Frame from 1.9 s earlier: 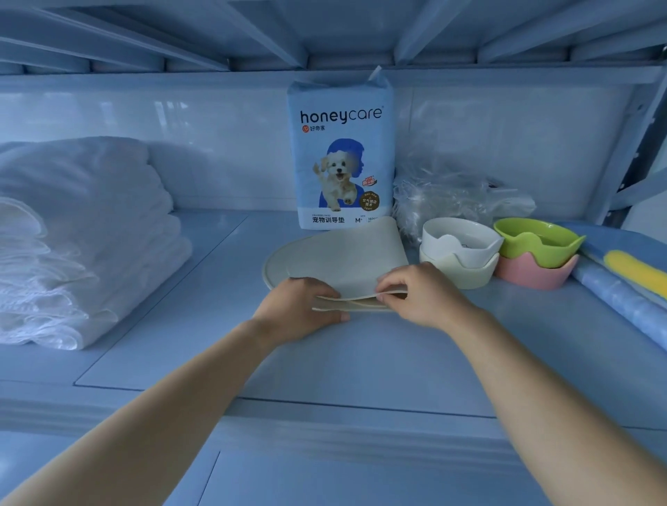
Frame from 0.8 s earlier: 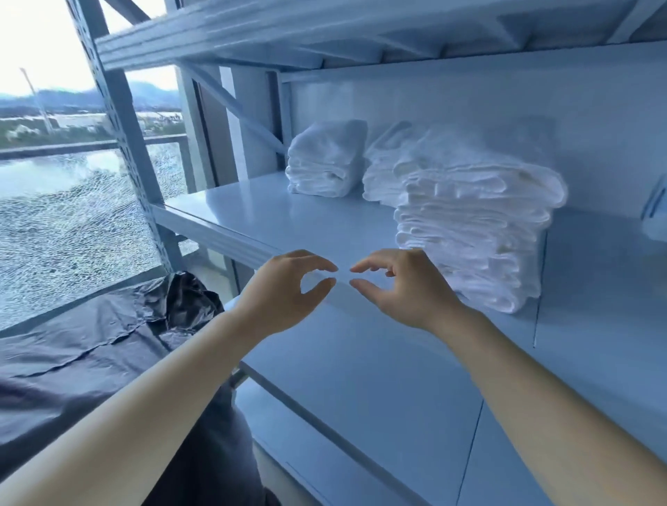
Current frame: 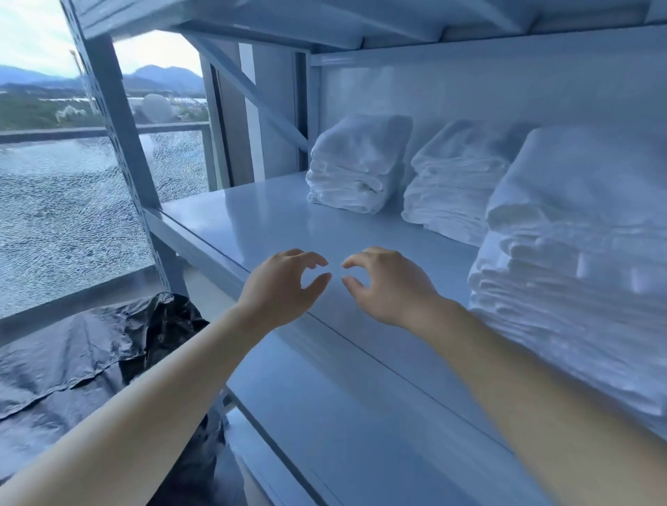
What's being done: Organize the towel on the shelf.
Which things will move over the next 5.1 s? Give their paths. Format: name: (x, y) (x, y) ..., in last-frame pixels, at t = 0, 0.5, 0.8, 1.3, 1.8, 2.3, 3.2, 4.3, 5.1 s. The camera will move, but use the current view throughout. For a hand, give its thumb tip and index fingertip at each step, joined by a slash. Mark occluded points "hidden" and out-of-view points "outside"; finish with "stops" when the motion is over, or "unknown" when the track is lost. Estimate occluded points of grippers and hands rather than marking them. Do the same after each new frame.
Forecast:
small stack of thick folded white towels: (357, 164) (357, 164) (357, 164) (357, 164) (357, 164) (357, 164) (356, 162) (349, 164) (312, 183)
left hand: (328, 270)/(328, 260) (330, 227)/(336, 214) (313, 208)/(313, 195) (313, 198)/(316, 188) (312, 195)/(308, 187) (314, 199)/(322, 170) (313, 200)/(326, 171) (300, 196)/(319, 174) (251, 234)/(273, 203)
right hand: (344, 272)/(343, 259) (360, 226)/(356, 211) (345, 224)/(344, 207) (357, 206)/(359, 174) (365, 213)/(361, 179) (369, 209)/(360, 178) (375, 201)/(360, 180) (368, 196)/(354, 180) (338, 230)/(319, 210)

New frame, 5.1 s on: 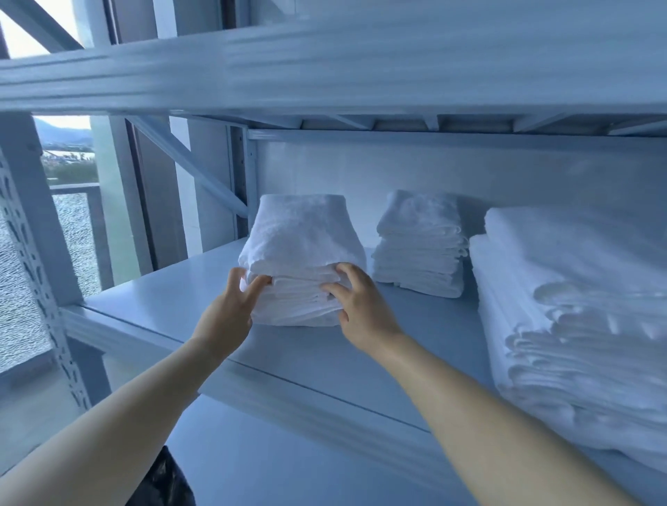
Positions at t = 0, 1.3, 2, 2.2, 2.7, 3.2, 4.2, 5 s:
small stack of thick folded white towels: (301, 260) (284, 251) (285, 249) (287, 249) (285, 247) (274, 249) (273, 249) (194, 249)
left hand: (237, 323)/(266, 286) (249, 298)/(290, 261) (277, 293)/(293, 258) (281, 286)/(291, 255) (283, 266)/(281, 254) (228, 289)/(235, 262) (224, 303)/(247, 269) (126, 316)/(150, 277)
right hand: (349, 306)/(325, 289) (346, 311)/(335, 252) (342, 306)/(339, 247) (338, 299)/(339, 240) (318, 292)/(326, 231) (302, 281)/(316, 228) (296, 281)/(304, 238) (219, 286)/(222, 240)

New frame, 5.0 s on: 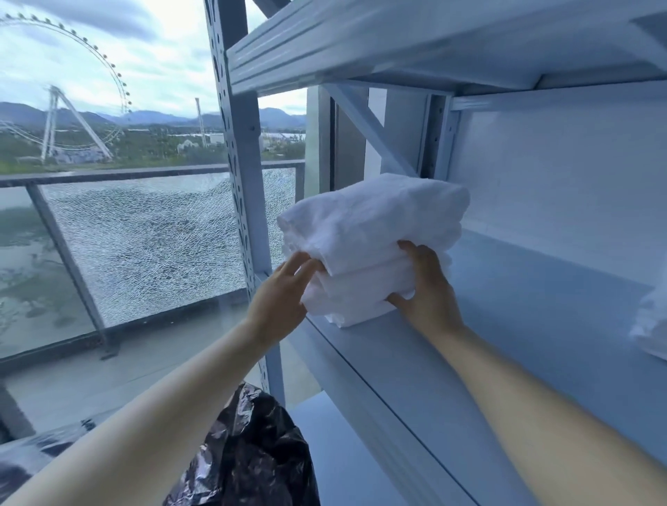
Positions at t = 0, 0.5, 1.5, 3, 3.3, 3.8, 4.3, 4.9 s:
small stack of thick folded white towels: (370, 245) (370, 242) (364, 237) (463, 251) stops
stack of thin folded white towels: (652, 321) (652, 321) (652, 321) (652, 321) (652, 321) (652, 321) (652, 321) outside
left hand: (295, 304)/(322, 270) (356, 310)/(336, 261) (342, 304)/(332, 270) (479, 318)/(481, 254) (625, 357)/(634, 291) outside outside outside
right hand: (388, 293)/(403, 240) (389, 284)/(408, 233) (388, 286)/(403, 244) (566, 328)/(577, 290) outside outside outside outside

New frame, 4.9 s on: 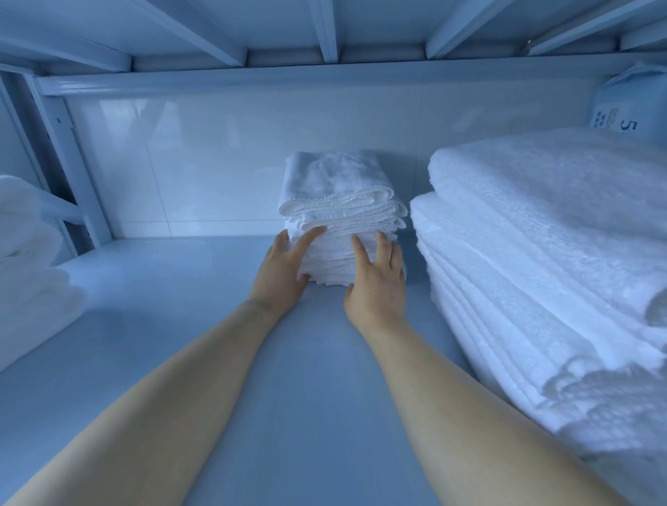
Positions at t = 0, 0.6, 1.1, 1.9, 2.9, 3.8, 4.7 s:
stack of thin folded white towels: (341, 217) (338, 214) (287, 237) (276, 233) (207, 274) (236, 266) (256, 269)
left hand: (303, 275)/(319, 226) (292, 276)/(319, 233) (234, 302)/(264, 253) (231, 322)/(270, 258) (125, 366)/(189, 298) (283, 350)/(282, 265) (242, 399)/(272, 294)
right hand: (360, 283)/(359, 230) (361, 283)/(363, 235) (334, 266)/(342, 218) (295, 309)/(316, 221) (259, 343)/(291, 254) (333, 326)/(325, 274) (318, 338)/(311, 287)

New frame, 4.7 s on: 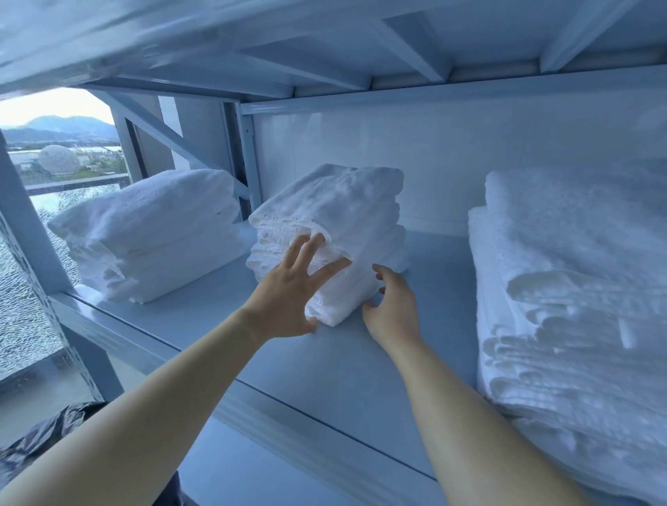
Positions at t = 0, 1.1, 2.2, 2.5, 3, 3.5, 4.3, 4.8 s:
stack of thin folded white towels: (331, 240) (298, 246) (231, 250) (233, 251) (227, 250) (223, 250) (258, 278) (258, 278)
left hand: (314, 320)/(343, 260) (261, 310)/(291, 280) (200, 332)/(223, 272) (225, 289)/(205, 237) (244, 271)/(231, 253) (234, 283)/(229, 257) (375, 432)/(357, 378) outside
right hand: (370, 299)/(374, 264) (312, 298)/(342, 233) (263, 299)/(278, 246) (262, 297)/(276, 237) (262, 293)/(267, 242) (261, 296)/(267, 246) (396, 425)/(386, 350) outside

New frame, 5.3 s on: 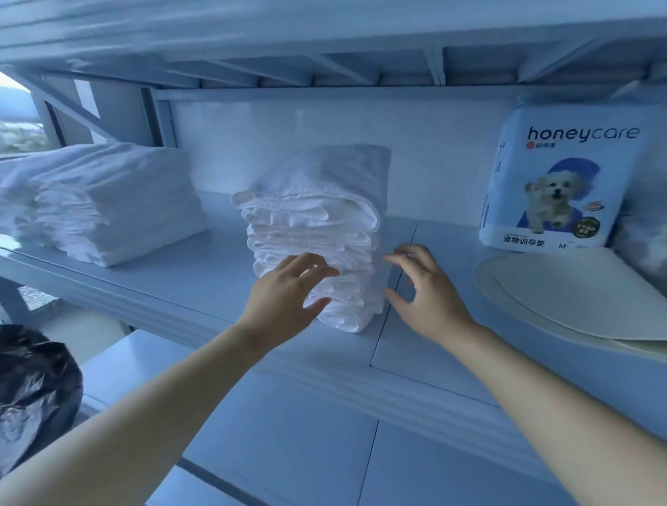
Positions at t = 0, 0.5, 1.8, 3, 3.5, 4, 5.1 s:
large stack of folded white towels: (318, 235) (308, 230) (193, 221) (192, 218) (194, 218) (201, 219) (211, 217)
left hand: (328, 298)/(338, 273) (338, 302)/(352, 268) (172, 284)/(184, 259) (165, 282)/(172, 265) (149, 286)/(162, 248) (155, 282)/(169, 257) (156, 270)/(162, 246)
right hand: (386, 291)/(383, 259) (380, 285)/(367, 241) (230, 266)/(217, 229) (216, 265)/(204, 235) (221, 266)/(204, 226) (220, 258)/(208, 237) (224, 261)/(211, 230)

